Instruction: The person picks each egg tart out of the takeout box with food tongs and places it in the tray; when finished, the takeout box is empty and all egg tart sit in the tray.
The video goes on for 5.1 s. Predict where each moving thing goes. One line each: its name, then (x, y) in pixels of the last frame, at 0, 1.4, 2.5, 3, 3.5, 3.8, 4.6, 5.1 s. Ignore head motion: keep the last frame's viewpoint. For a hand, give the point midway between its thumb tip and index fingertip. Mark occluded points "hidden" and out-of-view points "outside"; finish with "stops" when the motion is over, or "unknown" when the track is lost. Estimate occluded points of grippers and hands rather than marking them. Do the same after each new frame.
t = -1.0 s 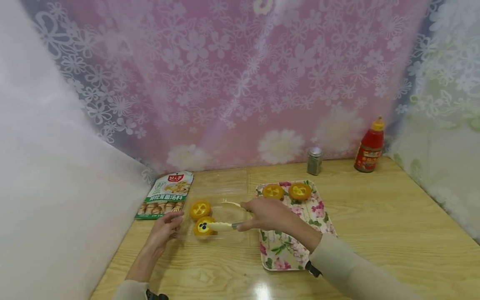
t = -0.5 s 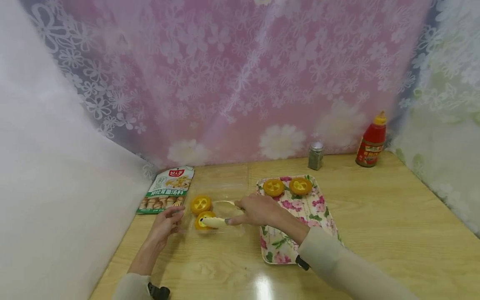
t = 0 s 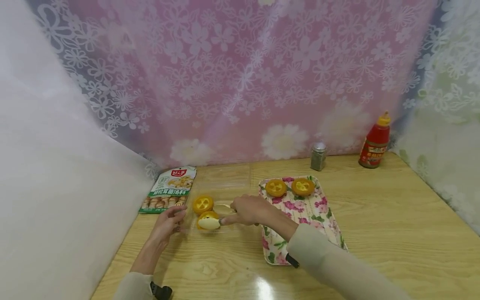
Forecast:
food tongs with cream tips: (227, 216) (228, 212) (264, 201) (290, 204) (305, 214) (307, 214) stops
egg tart with dark berries: (209, 221) (204, 216) (236, 197) (259, 196) (273, 206) (277, 207) stops
right hand: (232, 219) (230, 212) (272, 202) (296, 202) (310, 210) (313, 210) (311, 212) (314, 209)

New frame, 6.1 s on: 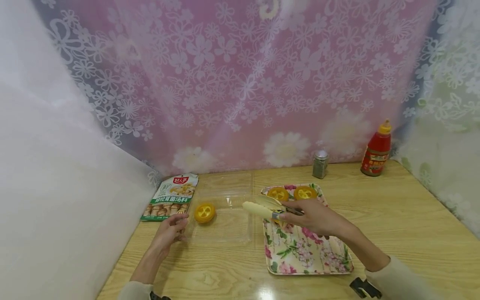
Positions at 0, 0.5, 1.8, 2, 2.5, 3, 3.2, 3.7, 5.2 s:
food tongs with cream tips: (281, 212) (247, 221) (225, 218) (223, 219) (222, 219) (221, 219) (224, 218) (244, 213) (323, 215)
egg tart with yellow fruit pieces: (205, 213) (205, 213) (205, 213) (204, 213) (204, 213) (203, 212) (204, 209) (219, 200) (295, 195)
right hand: (285, 209) (249, 217) (230, 225) (228, 226) (227, 223) (226, 220) (228, 219) (247, 212) (325, 214)

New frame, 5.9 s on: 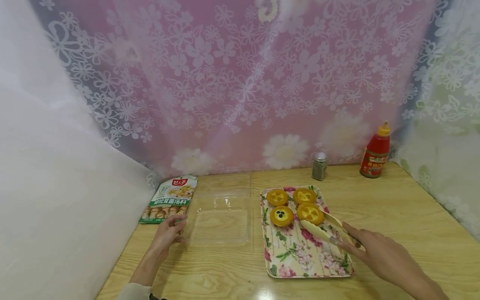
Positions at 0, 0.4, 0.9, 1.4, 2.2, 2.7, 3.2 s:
food tongs with cream tips: (341, 237) (342, 238) (340, 237) (351, 240) (403, 225) hidden hidden
right hand: (343, 232) (344, 236) (342, 234) (355, 234) (409, 222) unknown

